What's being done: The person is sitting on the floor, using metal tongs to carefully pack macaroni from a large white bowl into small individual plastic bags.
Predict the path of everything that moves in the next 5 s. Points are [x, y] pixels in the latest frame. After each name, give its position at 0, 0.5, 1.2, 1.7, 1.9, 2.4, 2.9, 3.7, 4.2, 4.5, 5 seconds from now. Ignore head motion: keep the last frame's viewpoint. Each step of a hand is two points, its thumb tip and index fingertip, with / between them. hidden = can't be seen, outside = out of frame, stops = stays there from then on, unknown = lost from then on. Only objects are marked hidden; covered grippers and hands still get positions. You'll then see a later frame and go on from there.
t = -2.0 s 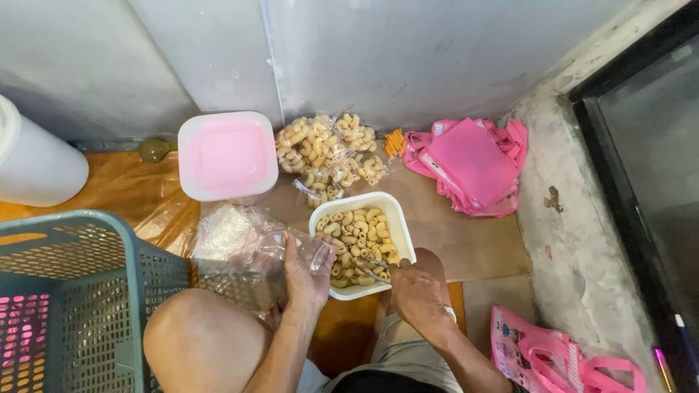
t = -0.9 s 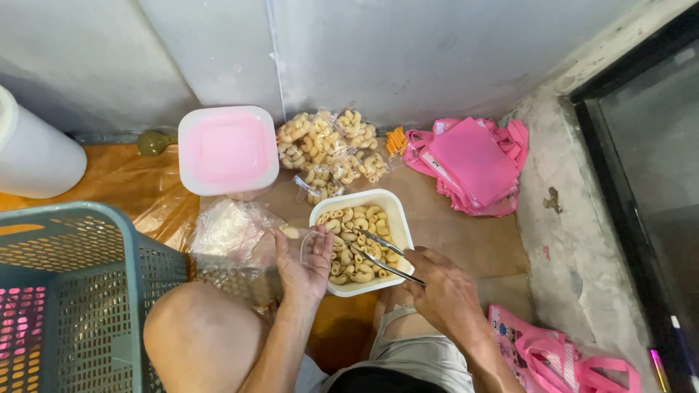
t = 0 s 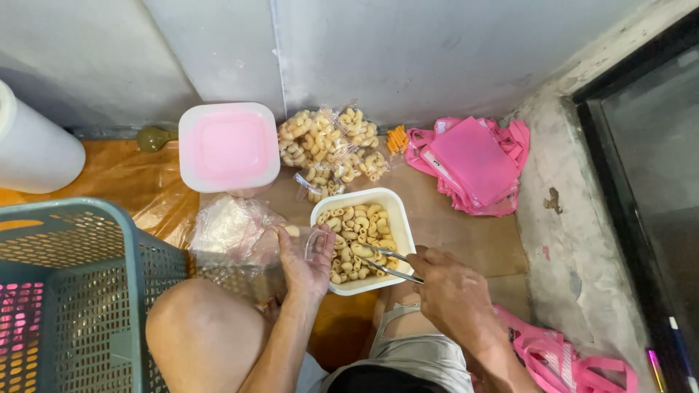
metal tongs: [391, 263] [357, 270] [360, 258] [383, 269] [389, 260] [382, 245] [380, 233] [398, 264] [380, 260] [382, 258] [396, 242]
small clear plastic bag of macaroni: [303, 239] [306, 237] [295, 236] [322, 229] [351, 226] [346, 211] [298, 216] [322, 217] [332, 216] [331, 211] [303, 224]
left hand: [276, 228]/[307, 229] [291, 226]/[311, 223] [288, 225]/[309, 223] [327, 230]/[339, 222] [360, 226]/[376, 222] [341, 204]/[350, 202] [295, 212]/[303, 208] [329, 218]/[326, 215] [340, 226]/[363, 216] [347, 219]/[352, 202] [304, 219]/[324, 213]
right hand: [422, 285]/[410, 260] [382, 299]/[378, 259] [377, 276]/[377, 263] [407, 296]/[400, 269] [402, 283]/[396, 255] [403, 276]/[402, 240] [407, 243]/[400, 234] [418, 295]/[418, 262] [400, 294]/[395, 254] [394, 285]/[391, 254] [413, 263]/[416, 247]

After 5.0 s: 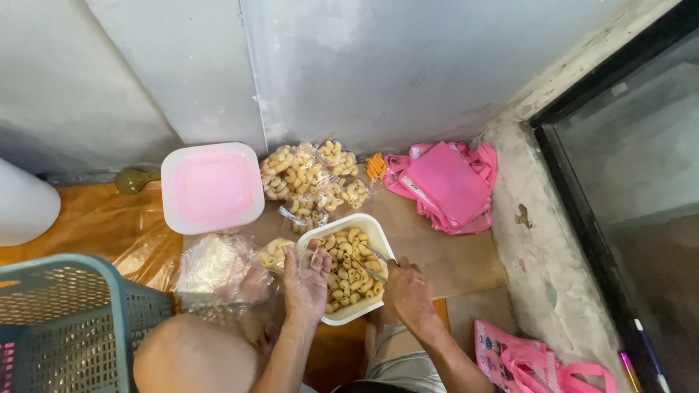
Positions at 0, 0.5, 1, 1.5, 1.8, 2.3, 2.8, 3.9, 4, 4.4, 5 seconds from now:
metal tongs: [376, 264] [370, 267] [356, 278] [358, 275] [385, 257] [364, 251] [384, 279] [365, 289] [366, 283] [374, 279] [376, 263]
small clear plastic bag of macaroni: [286, 255] [287, 251] [301, 257] [300, 254] [298, 254] [298, 253] [303, 251] [315, 253] [309, 251] [298, 254] [296, 254]
left hand: [287, 250]/[305, 243] [294, 247]/[309, 238] [312, 252]/[319, 242] [314, 249]/[326, 237] [313, 252]/[322, 241] [313, 251]/[322, 241] [313, 247]/[331, 235] [327, 254]/[345, 245] [323, 252]/[341, 241] [307, 250]/[324, 238] [308, 247]/[322, 237]
right hand: [394, 283]/[395, 268] [387, 291]/[383, 276] [373, 307]/[374, 273] [378, 306]/[377, 275] [401, 282]/[403, 264] [396, 249]/[397, 255] [407, 312]/[395, 299] [379, 311]/[373, 298] [384, 313]/[380, 296] [395, 310]/[393, 285] [400, 278]/[399, 268]

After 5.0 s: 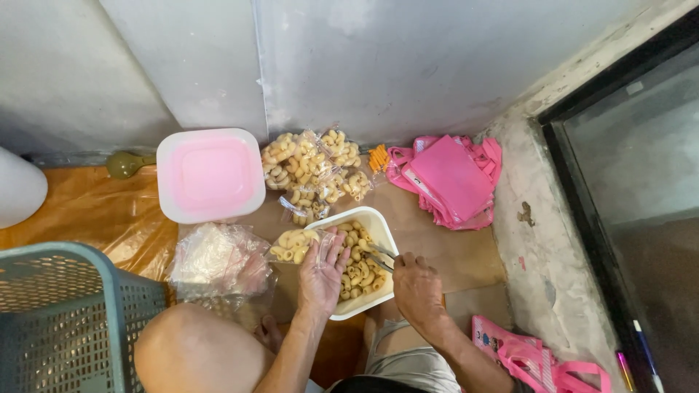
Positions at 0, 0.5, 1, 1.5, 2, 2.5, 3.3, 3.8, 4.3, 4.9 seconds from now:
metal tongs: [380, 258] [363, 261] [366, 260] [380, 271] [372, 266] [368, 276] [383, 264] [387, 224] [376, 228] [393, 226]
small clear plastic bag of macaroni: [299, 246] [304, 247] [303, 248] [305, 248] [309, 250] [310, 250] [309, 248] [339, 256] stops
left hand: [312, 239]/[327, 229] [322, 242]/[338, 232] [322, 242]/[336, 232] [321, 244]/[327, 229] [327, 246]/[334, 228] [328, 247]/[332, 227] [322, 245]/[330, 230] [350, 257]/[368, 246] [348, 258]/[356, 245] [364, 267]/[368, 260]
right hand: [405, 274]/[404, 264] [393, 293]/[388, 258] [402, 290]/[392, 256] [400, 298]/[398, 269] [390, 298]/[388, 274] [383, 305]/[382, 288] [404, 300]/[397, 282] [379, 262]/[388, 249] [370, 265]/[389, 250] [375, 256]/[391, 251]

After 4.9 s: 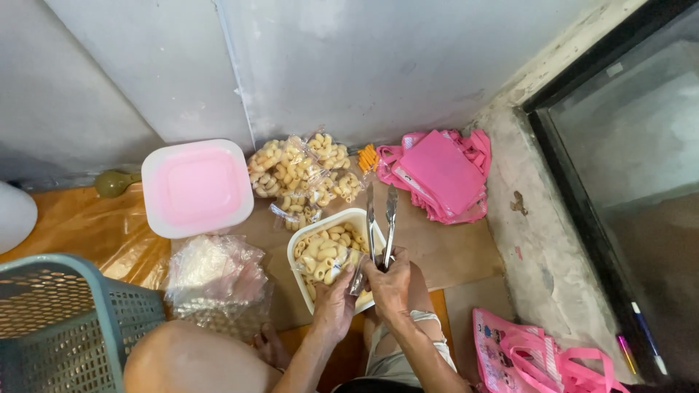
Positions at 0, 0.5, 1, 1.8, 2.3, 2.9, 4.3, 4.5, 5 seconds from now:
metal tongs: [380, 227] [373, 230] [378, 234] [371, 256] [364, 256] [369, 298] [352, 291] [353, 282] [356, 258]
small clear plastic bag of macaroni: [329, 261] [325, 262] [315, 266] [295, 265] [295, 261] [294, 263] [300, 264] [313, 271] [359, 314]
left hand: [352, 271]/[357, 263] [339, 265]/[347, 256] [301, 253]/[311, 245] [267, 255]/[297, 242] [267, 249]/[293, 241] [267, 252]/[294, 240] [289, 261]/[293, 234] [313, 269]/[326, 250] [346, 290]/[363, 280]
right hand: [364, 259]/[380, 252] [356, 264]/[373, 254] [370, 271]/[387, 261] [380, 275]/[390, 267] [373, 274]/[381, 269] [386, 321]/[388, 297] [359, 274]/[364, 262] [348, 276]/[345, 271] [380, 285]/[373, 273]

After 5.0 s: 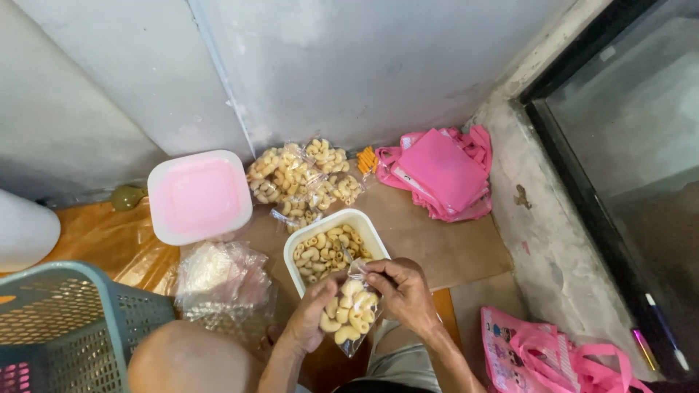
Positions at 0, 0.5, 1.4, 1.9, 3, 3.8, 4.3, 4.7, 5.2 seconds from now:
small clear plastic bag of macaroni: [349, 309] [366, 314] [373, 317] [376, 317] [379, 315] [375, 308] [373, 308] [371, 311] [367, 311]
left hand: [335, 285]/[354, 277] [358, 304]/[363, 292] [359, 302]/[361, 294] [364, 300]/[363, 287] [359, 291]/[362, 289] [357, 294]/[353, 280] [360, 294]/[352, 272] [359, 297]/[355, 281] [352, 285]/[346, 284]
right hand: [369, 280]/[362, 269] [382, 281]/[384, 270] [384, 285]/[388, 274] [373, 297]/[381, 277] [371, 290]/[381, 274] [369, 295]/[376, 274] [369, 298]/[373, 280] [371, 301]/[370, 289] [373, 303]/[377, 293]

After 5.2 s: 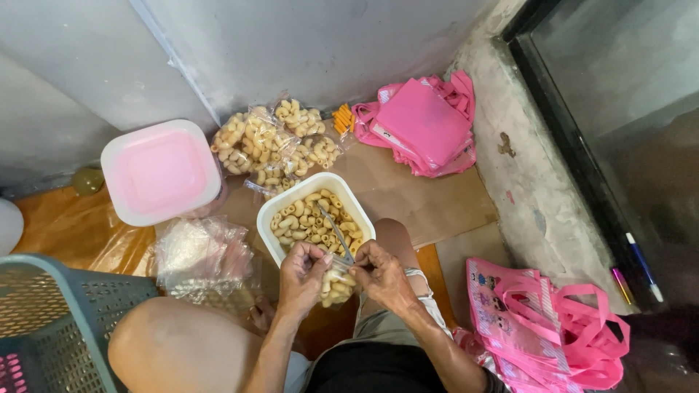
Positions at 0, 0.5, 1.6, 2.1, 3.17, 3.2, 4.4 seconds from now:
metal tongs: [335, 233] [335, 233] [335, 233] [335, 233] [306, 249] [306, 250] [299, 228]
small clear plastic bag of macaroni: [336, 283] [341, 282] [343, 273] [352, 201] [274, 120] stops
left hand: [330, 256]/[324, 255] [327, 253]/[321, 250] [323, 249]/[310, 242] [299, 239]/[281, 224] [95, 291]/[76, 272] [83, 298]/[65, 281] [197, 355]/[190, 360]
right hand: [353, 273]/[356, 262] [367, 264]/[377, 257] [346, 284]/[342, 267] [364, 215]/[364, 195] [322, 270]/[329, 233] [321, 270]/[328, 234] [314, 265]/[321, 232]

